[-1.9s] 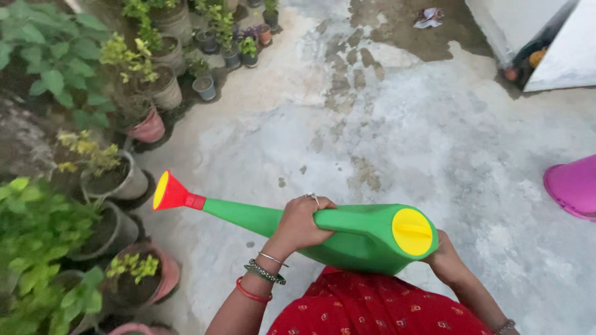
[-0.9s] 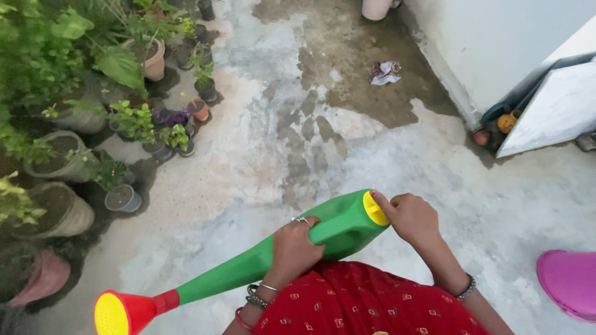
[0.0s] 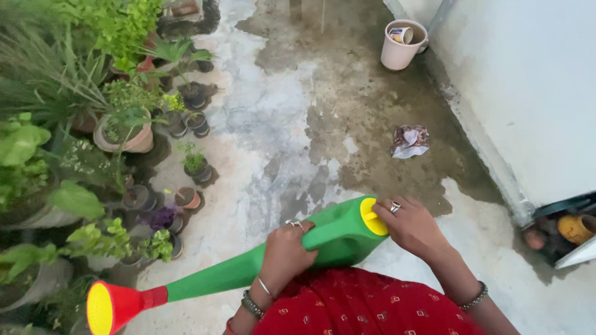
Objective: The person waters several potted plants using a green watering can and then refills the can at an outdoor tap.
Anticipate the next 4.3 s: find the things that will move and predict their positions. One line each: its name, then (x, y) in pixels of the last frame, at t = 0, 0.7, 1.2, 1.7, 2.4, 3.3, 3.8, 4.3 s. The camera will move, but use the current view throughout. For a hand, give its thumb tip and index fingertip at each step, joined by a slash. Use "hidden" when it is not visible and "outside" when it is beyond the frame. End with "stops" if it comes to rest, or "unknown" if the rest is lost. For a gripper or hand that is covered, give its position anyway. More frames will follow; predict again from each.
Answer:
green watering can with red and yellow sprinkler head: (312, 244) (306, 59) outside outside outside outside outside outside
round yellow watering can lid: (373, 216) (369, 59) outside outside outside outside outside outside
left hand: (314, 245)/(312, 226) (309, 59)/(312, 54) outside outside outside outside stops
right hand: (389, 222)/(377, 208) (372, 53)/(380, 50) outside outside outside outside outside outside

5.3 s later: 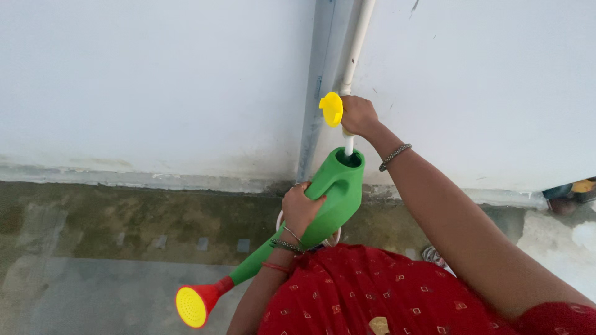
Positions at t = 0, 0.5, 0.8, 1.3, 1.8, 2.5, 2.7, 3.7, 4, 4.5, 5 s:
green watering can with red and yellow sprinkler head: (321, 205) (318, 204) (310, 201) (307, 200) (309, 199) (310, 199) (309, 200) (311, 199) stops
round yellow watering can lid: (332, 109) (331, 110) (330, 110) (330, 110) (330, 110) (330, 110) (329, 110) (330, 109) (330, 109) (326, 118) (329, 123)
left hand: (326, 197)/(311, 183) (323, 195)/(311, 182) (316, 190)/(311, 175) (314, 188)/(308, 173) (316, 185)/(312, 171) (319, 189)/(311, 173) (318, 189)/(310, 174) (320, 190)/(310, 174) (323, 190)/(311, 172) stops
right hand: (335, 109)/(339, 111) (334, 110)/(339, 113) (334, 110)/(338, 112) (332, 112)/(337, 112) (332, 111)/(338, 113) (332, 111)/(335, 111) (331, 112)/(335, 112) (332, 109)/(333, 109) (333, 108)/(334, 110) (330, 114)/(336, 113) (329, 120)/(339, 121)

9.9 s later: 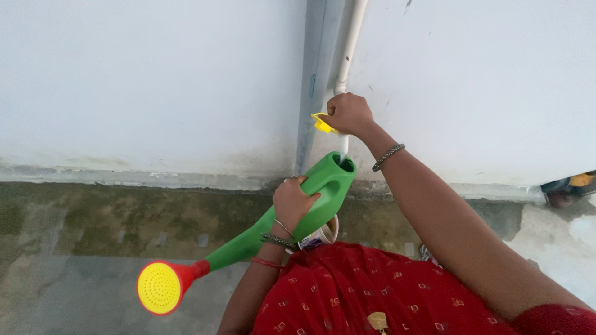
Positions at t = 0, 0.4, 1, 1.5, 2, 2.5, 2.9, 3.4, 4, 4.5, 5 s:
round yellow watering can lid: (324, 123) (324, 123) (324, 123) (323, 120) (339, 129) (339, 187) (341, 188) (341, 192) stops
left hand: (320, 196)/(308, 180) (321, 195)/(309, 180) (321, 197)/(310, 182) (319, 197)/(308, 181) (318, 197)/(308, 180) (314, 195)/(309, 181) (319, 201)/(313, 184) (316, 208)/(306, 184) (321, 187)/(316, 190) (327, 191)/(323, 188) (327, 198)/(326, 188)
right hand: (319, 121)/(336, 122) (319, 121)/(337, 123) (320, 121)/(336, 122) (321, 118)/(336, 120) (335, 123)/(341, 113) (332, 183)/(313, 188) (334, 183)/(313, 187) (333, 185)/(313, 186) (329, 189)/(313, 187) (330, 192)/(316, 186) (333, 191)/(319, 186)

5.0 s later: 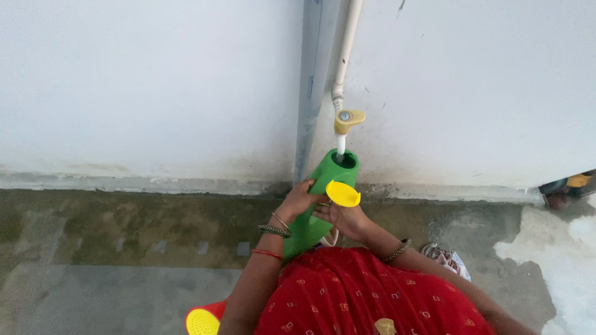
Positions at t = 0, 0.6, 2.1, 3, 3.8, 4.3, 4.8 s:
round yellow watering can lid: (343, 194) (347, 200) (324, 116) (319, 121) stops
left hand: (326, 198)/(326, 189) (326, 194)/(323, 192) (326, 198)/(312, 182) (327, 196)/(316, 181) (326, 198)/(317, 188) (327, 197)/(317, 182) (328, 197)/(316, 181)
right hand: (332, 190)/(319, 186) (339, 196)/(322, 196) (331, 112)/(333, 110) (323, 119)/(328, 113) (322, 118)/(331, 120) stops

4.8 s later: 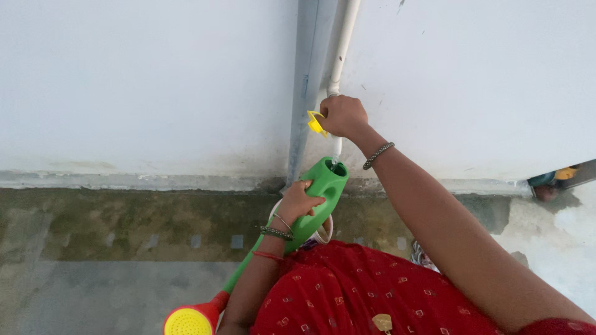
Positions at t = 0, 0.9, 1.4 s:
round yellow watering can lid: (317, 123) (333, 128) (331, 115)

